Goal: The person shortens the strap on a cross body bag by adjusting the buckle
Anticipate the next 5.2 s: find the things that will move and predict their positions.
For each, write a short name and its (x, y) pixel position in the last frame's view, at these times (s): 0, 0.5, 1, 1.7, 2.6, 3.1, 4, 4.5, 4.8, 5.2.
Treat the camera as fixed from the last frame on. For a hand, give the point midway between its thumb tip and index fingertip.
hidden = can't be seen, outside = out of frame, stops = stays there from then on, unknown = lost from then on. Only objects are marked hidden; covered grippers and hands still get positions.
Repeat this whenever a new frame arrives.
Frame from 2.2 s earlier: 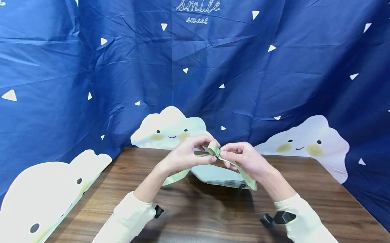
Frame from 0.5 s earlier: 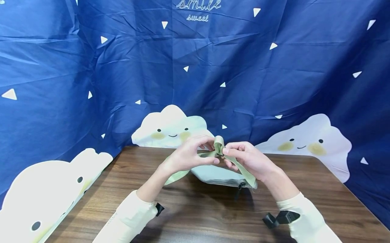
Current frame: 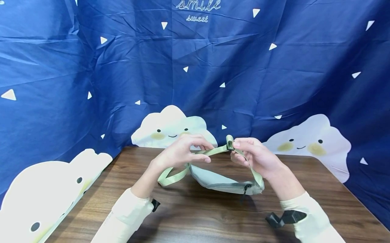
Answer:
grey-green crossbody bag with strap: (223, 182) (225, 189) (245, 213) (281, 209) (257, 188) (216, 173) (210, 170) stops
left hand: (216, 156) (207, 154) (203, 141) (227, 179) (212, 142) (226, 149) (220, 155) (217, 150) (217, 154) (219, 159)
right hand: (240, 150) (248, 148) (303, 132) outside (302, 123) (231, 154) (228, 155) (226, 154) (224, 157) (224, 158)

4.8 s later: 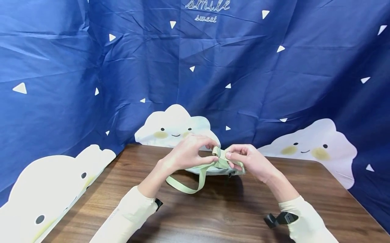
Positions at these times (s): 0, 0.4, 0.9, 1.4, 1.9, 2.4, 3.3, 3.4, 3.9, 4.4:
left hand: (222, 155) (224, 160) (222, 161) (224, 161) (220, 158) (221, 160) (219, 161) (220, 162) (218, 160) (221, 163)

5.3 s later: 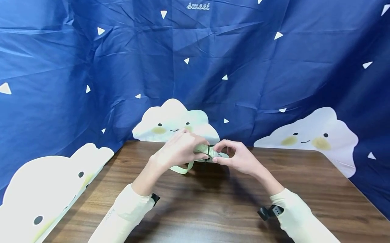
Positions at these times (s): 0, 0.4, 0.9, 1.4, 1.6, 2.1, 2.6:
grey-green crossbody bag with strap: (207, 155) (207, 153) (208, 155) (217, 161) (219, 163) (225, 167) (231, 173)
left hand: (211, 154) (215, 156) (218, 156) (221, 146) (217, 146) (208, 143) (201, 140)
right hand: (219, 155) (217, 156) (218, 155) (230, 146) (238, 142) (246, 134) (258, 134)

